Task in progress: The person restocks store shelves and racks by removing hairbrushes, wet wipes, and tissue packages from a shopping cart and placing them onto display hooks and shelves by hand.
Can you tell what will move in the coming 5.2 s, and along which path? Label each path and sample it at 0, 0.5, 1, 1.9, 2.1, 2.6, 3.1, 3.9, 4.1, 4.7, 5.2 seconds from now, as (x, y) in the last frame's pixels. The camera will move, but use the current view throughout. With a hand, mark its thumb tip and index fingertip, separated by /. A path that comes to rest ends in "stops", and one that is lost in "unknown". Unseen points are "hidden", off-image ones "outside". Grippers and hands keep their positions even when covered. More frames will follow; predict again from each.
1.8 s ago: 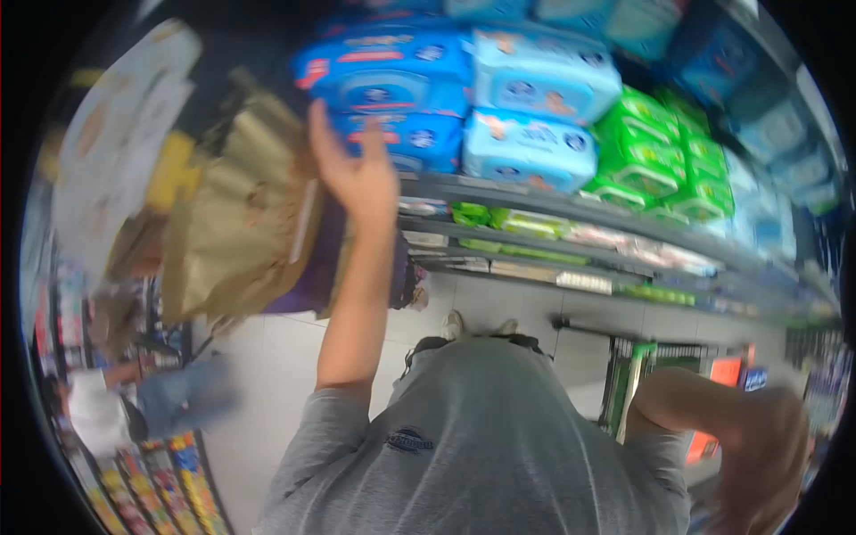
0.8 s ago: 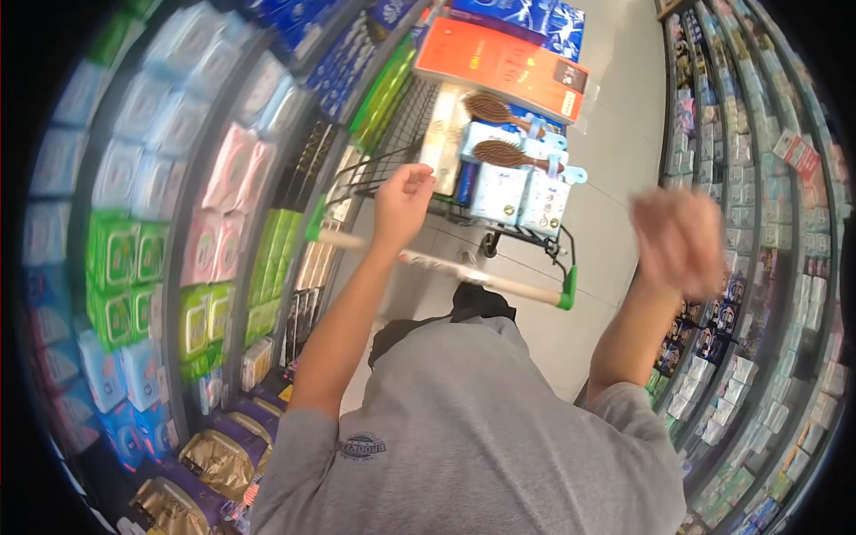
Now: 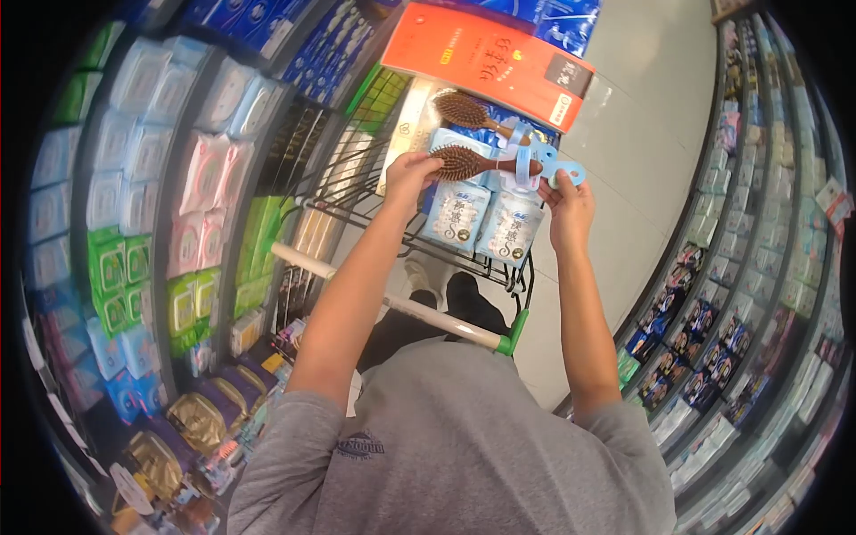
dark wooden hairbrush with blue tag: (495, 165) (356, 242) (307, 464) (232, 504) (213, 505) (186, 517) (177, 500) hidden hidden hidden hidden
left hand: (439, 162)/(427, 156) (308, 317)/(308, 298) (334, 502)/(326, 487) (259, 517)/(252, 510) (237, 515)/(230, 509) (209, 522)/(200, 516) (202, 510)/(196, 503) (332, 469)/(332, 467) (317, 474)/(321, 475) (341, 390)/(343, 380) (352, 368)/(362, 356)
right hand: (560, 171)/(556, 168) (371, 197)/(375, 197) (267, 472)/(271, 470) (211, 521)/(214, 520) (194, 523)/(197, 522) outside (166, 524)/(168, 520) (399, 458)/(408, 452) (446, 471)/(447, 470) (463, 406)/(464, 406) (533, 334)/(533, 333)

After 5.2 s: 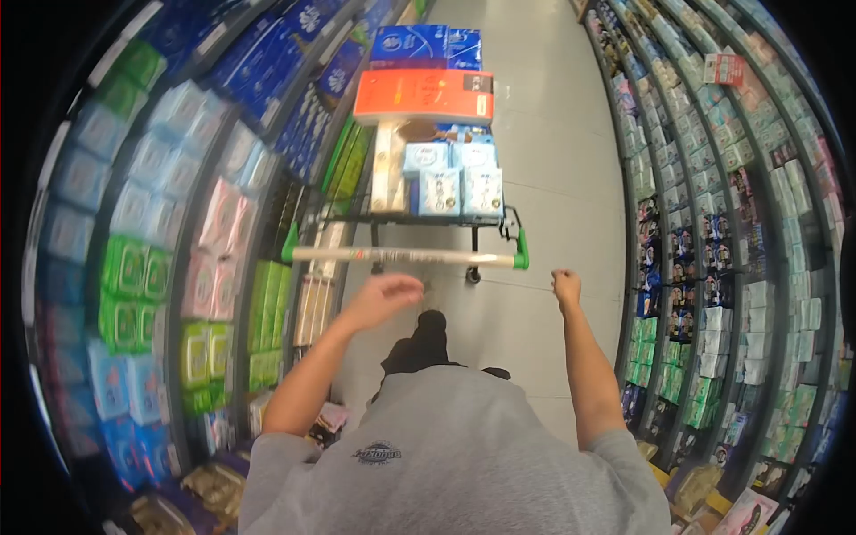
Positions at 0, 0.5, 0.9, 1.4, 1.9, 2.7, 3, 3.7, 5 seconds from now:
wooden hairbrush with blue tag: (435, 132) (444, 128) (446, 136) (448, 122) (411, 99) (351, 404) (332, 470) outside outside
left hand: (414, 298)/(420, 287) (411, 134)/(409, 119) (422, 133)/(426, 116) (417, 127)/(416, 112) (414, 122)/(413, 101) (337, 402)/(332, 388) (319, 474)/(313, 457) outside outside
right hand: (553, 272)/(552, 274) (501, 152)/(504, 152) (484, 141)/(487, 132) (489, 114)/(493, 112) (400, 48)/(404, 48) (313, 366)/(319, 365) (274, 453)/(281, 448) outside unknown

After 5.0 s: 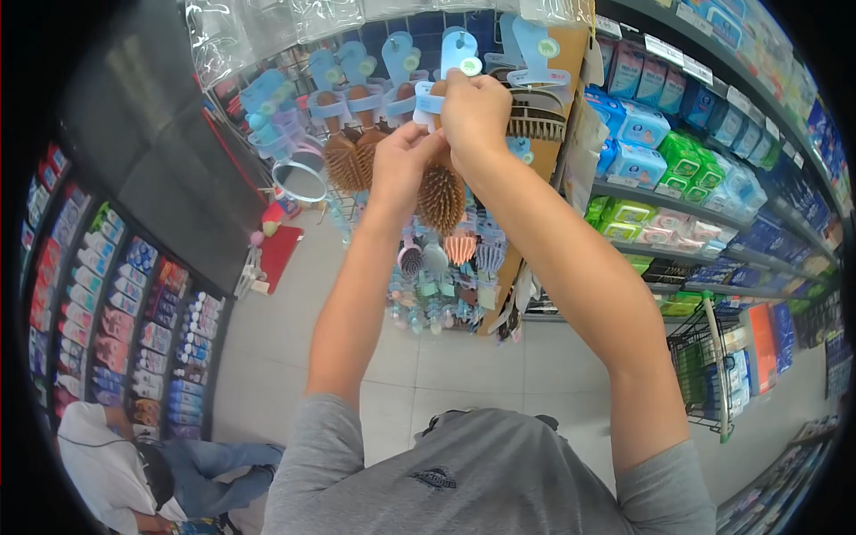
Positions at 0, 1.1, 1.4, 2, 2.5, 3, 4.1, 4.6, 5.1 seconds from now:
shopping cart with green-ended handle: (729, 361) (729, 361) (729, 361) (725, 360) (728, 352) stops
light blue tissue pack with S print: (733, 402) (733, 402) (733, 402) (733, 402) (733, 402) (733, 402) (754, 383) (775, 413) (741, 531)
left hand: (444, 131)/(448, 129) (556, 222)/(539, 199) (677, 308)/(682, 290) (723, 322)/(718, 321) (725, 314)/(719, 315) (732, 311)/(728, 310) (754, 371)/(749, 376) (776, 401)/(777, 401) (751, 517)/(749, 518)
right hand: (452, 69)/(447, 85) (590, 502)/(586, 510) (632, 466)/(629, 470) (730, 400)/(727, 409) (734, 389)/(732, 396) (743, 380)/(742, 384) (759, 394)/(752, 393) (774, 420)/(771, 426) (744, 521)/outside

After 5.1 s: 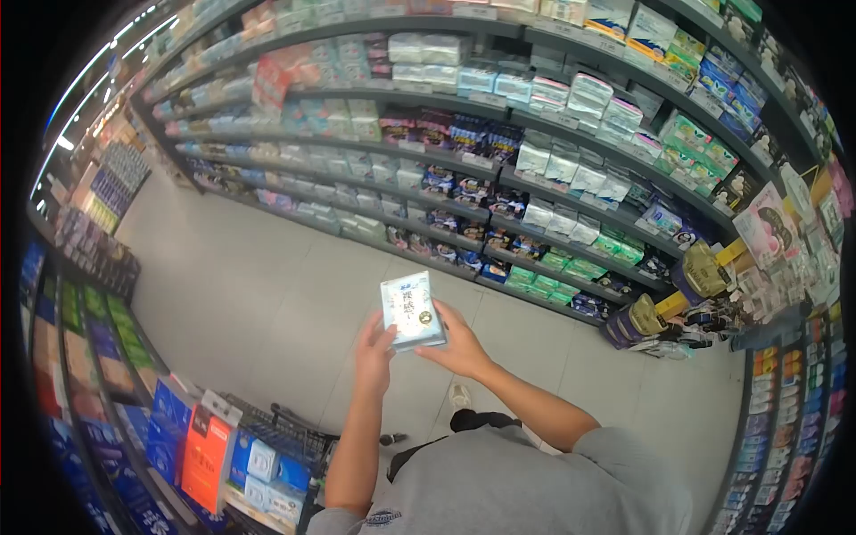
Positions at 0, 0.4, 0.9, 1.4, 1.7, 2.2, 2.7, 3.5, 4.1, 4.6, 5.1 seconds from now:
light blue tissue pack with S print: (412, 310) (499, 239) (511, 97) (495, 61) (487, 62) (480, 60) stops
left hand: (391, 331)/(381, 314) (493, 262)/(475, 224) (499, 112)/(489, 86) (481, 59)/(471, 48) (474, 66)/(464, 47) (469, 66)/(465, 49) (423, 207)/(424, 212) (445, 288)/(443, 287) (315, 442)/(312, 440) (270, 521)/(268, 520) (279, 516)/(283, 515)
right hand: (418, 351)/(434, 301) (502, 273)/(523, 234) (517, 119)/(537, 92) (491, 61)/(508, 48) (487, 60)/(503, 54) (479, 61)/(499, 54) (463, 164)/(463, 164) (504, 333)/(507, 336) (439, 350)/(443, 350) (284, 487)/(284, 481) (275, 502)/(279, 494)

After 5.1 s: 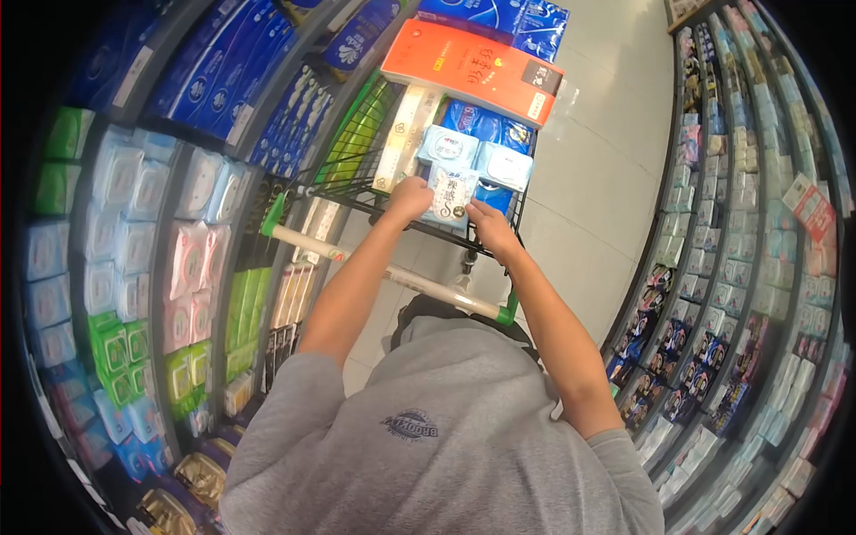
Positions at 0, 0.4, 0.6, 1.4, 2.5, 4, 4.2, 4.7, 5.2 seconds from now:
light blue tissue pack with S print: (451, 195) (525, 174) (618, 224) (712, 438) (757, 472) (763, 452) (763, 452) (763, 452) hidden
left hand: (429, 195)/(427, 196) (486, 163)/(493, 160) (588, 191)/(594, 191) (723, 425)/(723, 417) (755, 464)/(764, 459) (682, 390)/(686, 381) (589, 363)/(583, 350) (607, 376)/(605, 368) (408, 411)/(405, 409)
right hand: (470, 206)/(469, 202) (564, 200)/(545, 189) (646, 252)/(632, 233) (703, 456)/(706, 441) (749, 476)/(752, 488) (676, 420)/(678, 419) (579, 430)/(578, 428) (737, 437)/(738, 434) (536, 404)/(535, 399)

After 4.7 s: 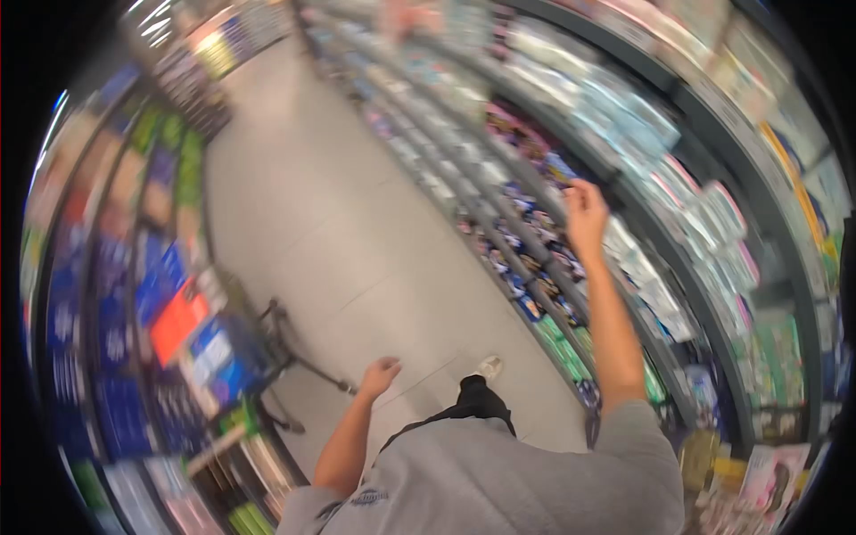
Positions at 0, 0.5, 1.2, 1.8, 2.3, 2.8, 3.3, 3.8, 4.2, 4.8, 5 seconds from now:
pale blue wet wipes pack: (203, 369) (203, 369) (203, 369) (192, 383) (164, 505) outside outside outside outside hidden hidden
left hand: (396, 368)/(395, 363) (352, 519)/(354, 519) (311, 503)/(317, 503) (184, 450)/(180, 446) (159, 512)/(154, 504) outside outside outside (174, 494)/(168, 488) (209, 389)/(204, 380) (216, 375)/(209, 368)
right hand: (570, 196)/(571, 190) (367, 445)/(369, 443) (216, 373)/(209, 359) (194, 389)/(184, 373) (163, 512)/(149, 496) outside outside/(139, 534) (153, 531)/(144, 526) (168, 457)/(170, 455) (222, 370)/(214, 347) (224, 360)/(207, 335)

